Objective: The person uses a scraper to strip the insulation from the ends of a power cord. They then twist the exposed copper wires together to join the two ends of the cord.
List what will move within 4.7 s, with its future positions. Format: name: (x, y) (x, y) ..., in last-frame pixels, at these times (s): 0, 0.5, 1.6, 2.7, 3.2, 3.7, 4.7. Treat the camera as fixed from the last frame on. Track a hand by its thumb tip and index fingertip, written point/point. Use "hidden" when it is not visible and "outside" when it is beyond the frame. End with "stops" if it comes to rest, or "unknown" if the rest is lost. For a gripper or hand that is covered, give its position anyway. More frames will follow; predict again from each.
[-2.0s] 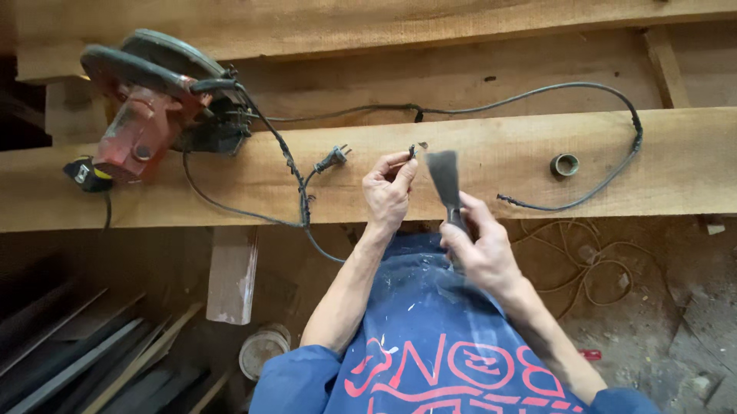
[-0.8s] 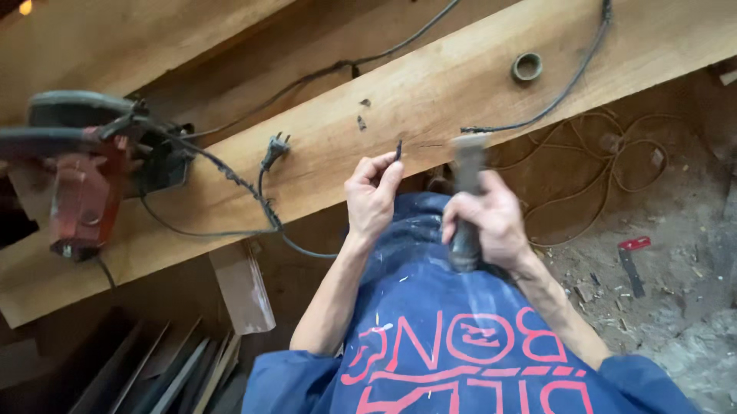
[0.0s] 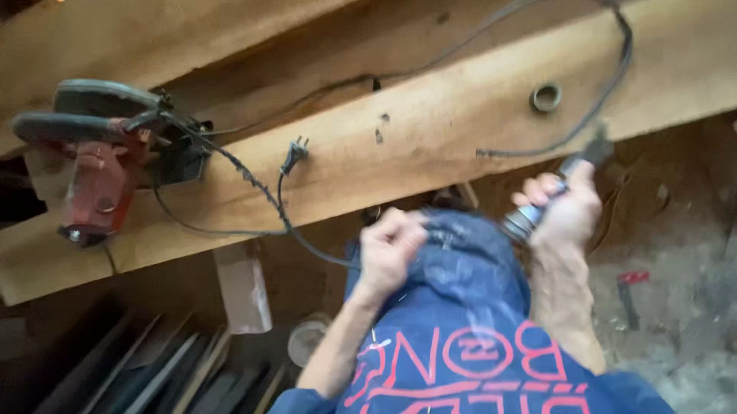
wide-bladed metal scraper: (561, 182) (439, 215) (420, 213) (422, 210) (422, 215) (486, 163) (423, 121)
short black power cord with plug: (322, 258) (324, 248) (318, 246) (316, 249) (315, 255) (307, 273) (307, 262)
left hand: (432, 205)/(438, 196) (421, 167)/(426, 155) (405, 167)/(414, 152) (409, 174)/(410, 158) (408, 184)/(415, 167) (357, 171)/(363, 159) (387, 169)/(384, 160)
right hand: (594, 144)/(557, 178) (441, 199)/(432, 209) (432, 196)/(424, 206) (435, 191)/(431, 203) (444, 199)/(436, 212) (514, 125)/(503, 152) (411, 147)/(415, 130)

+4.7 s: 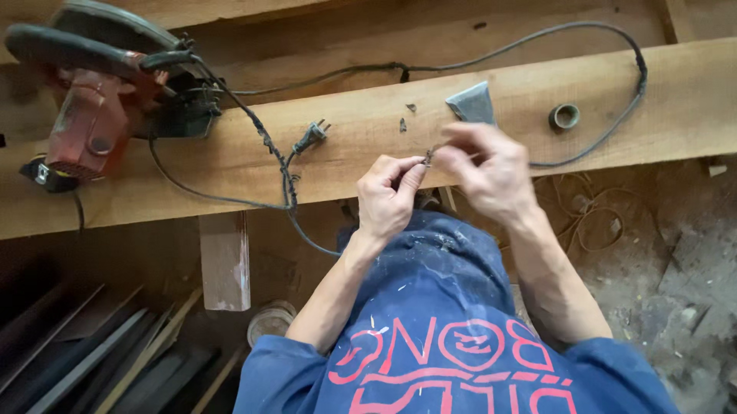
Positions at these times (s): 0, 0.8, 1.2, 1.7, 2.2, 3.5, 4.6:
short black power cord with plug: (318, 247) (324, 228) (299, 219) (309, 234) (313, 239) (313, 255) (309, 248)
left hand: (420, 170)/(418, 161) (433, 171)/(446, 172) (405, 134)/(407, 128) (427, 162)/(426, 151) (423, 176)/(422, 174) (405, 168)/(405, 161) (411, 152)/(409, 150)
right hand: (449, 154)/(455, 138) (464, 184)/(459, 203) (464, 192)/(470, 177) (442, 157)/(438, 150) (444, 163)/(441, 164) (445, 161)/(442, 171) (432, 152)/(429, 136)

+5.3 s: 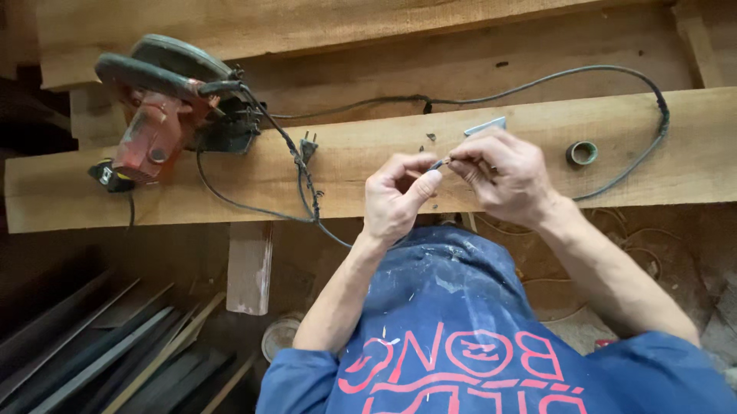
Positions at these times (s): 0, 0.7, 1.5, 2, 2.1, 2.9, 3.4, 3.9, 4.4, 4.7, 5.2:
short black power cord with plug: (335, 238) (336, 239) (317, 245) (301, 254) (301, 248) (308, 241) (319, 250) (324, 250) (315, 246) stops
left hand: (436, 176)/(434, 160) (428, 167)/(431, 158) (340, 99)/(351, 134) (369, 133)/(384, 163) (368, 134)/(384, 161) (383, 153)/(394, 164) (369, 143)/(381, 152) (394, 159)/(379, 145) (412, 170)/(393, 181) (408, 193)/(406, 196) (407, 206)/(405, 228)
right hand: (454, 160)/(461, 150) (449, 191)/(448, 182) (482, 188)/(477, 202) (415, 167)/(415, 163) (413, 165)/(410, 162) (404, 168)/(405, 178) (424, 165)/(428, 162) (408, 163)/(413, 161) (410, 180)/(420, 180) (415, 186)/(420, 187) (430, 186)/(437, 199)

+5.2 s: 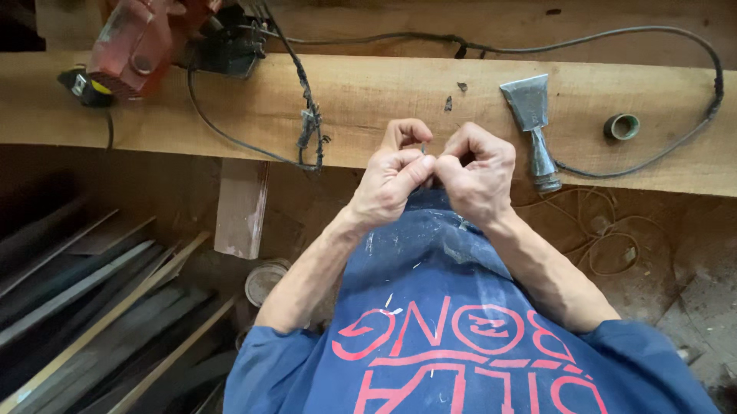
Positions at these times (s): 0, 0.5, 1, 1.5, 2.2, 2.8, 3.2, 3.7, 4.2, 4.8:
short black power cord with plug: (319, 193) (316, 200) (316, 205) (316, 204) (313, 206) (321, 209) (317, 215) (330, 208) (340, 195) (336, 192)
left hand: (431, 159)/(423, 184) (406, 118)/(432, 131) (439, 148)/(436, 164) (446, 161)/(434, 127) (424, 128)/(436, 139) (450, 169)/(445, 119) (459, 182)/(460, 138) (475, 150)/(477, 126) (475, 151)/(475, 133) (451, 118)/(456, 125)
right hand: (455, 142)/(460, 157) (441, 143)/(447, 121) (449, 157)/(450, 154) (462, 156)/(466, 152) (506, 190)/(509, 190) (473, 169)/(472, 158) (501, 146)/(508, 158) (508, 142)/(510, 140) (491, 146)/(491, 144) (467, 132)/(464, 144)

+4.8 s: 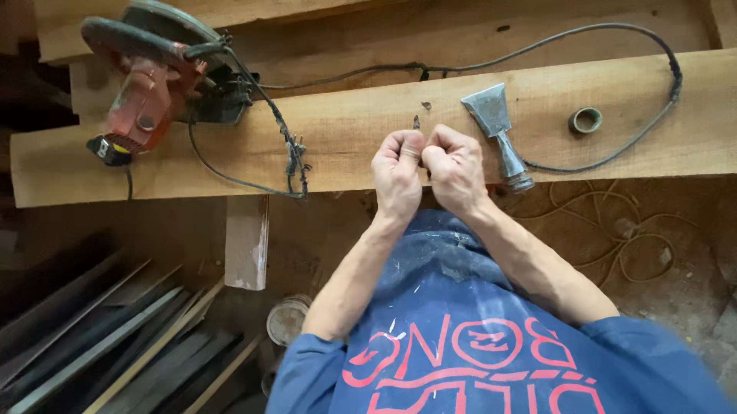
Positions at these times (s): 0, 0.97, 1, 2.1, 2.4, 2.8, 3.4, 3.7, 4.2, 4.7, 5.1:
wide-bladed metal scraper: (499, 133) (490, 151) (486, 157) (451, 197) (453, 200) (479, 193) (447, 208) (507, 180) (502, 113) stops
left hand: (416, 139)/(423, 144) (398, 134)/(389, 116) (399, 134)/(389, 117) (420, 133)/(422, 128) (424, 139)/(425, 136) (409, 145)/(407, 143) (417, 151)/(412, 145) (433, 187)/(420, 177) (405, 147)/(398, 143) (429, 148)/(433, 144) (423, 141)/(429, 150)
right hand: (433, 149)/(432, 160) (476, 161)/(484, 146) (472, 168)/(477, 152) (448, 186)/(438, 181) (455, 192)/(445, 183) (484, 182)/(484, 199) (448, 197)/(437, 193) (515, 153)/(517, 174) (497, 104)/(517, 93) (437, 157)/(441, 149) (430, 162)/(437, 153)

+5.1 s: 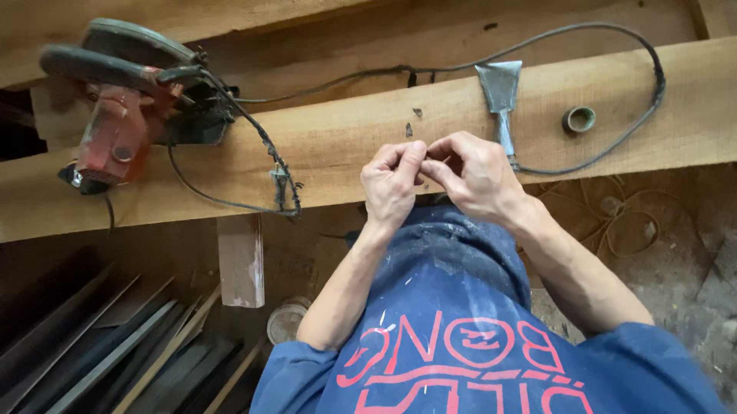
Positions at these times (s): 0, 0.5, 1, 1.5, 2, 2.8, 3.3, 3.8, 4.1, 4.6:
wide-bladed metal scraper: (502, 113) (502, 113) (502, 113) (502, 113) (502, 113) (502, 113) (496, 115) (435, 194) (432, 200) (469, 180)
left hand: (419, 143)/(425, 151) (411, 133)/(419, 148) (388, 126)/(399, 137) (410, 138)/(418, 143) (403, 144)/(409, 157) (438, 171)/(441, 169) (399, 140)/(402, 138) (402, 145)/(408, 133) (400, 144)/(407, 136) (395, 148)/(397, 140)
right hand: (427, 165)/(434, 155) (427, 170)/(435, 179) (427, 154)/(425, 147) (428, 150)/(435, 154) (535, 114)/(531, 121) (479, 134)/(477, 143) (485, 138)/(498, 118) (432, 190)/(416, 180) (435, 189)/(423, 194) (477, 170)/(478, 177)

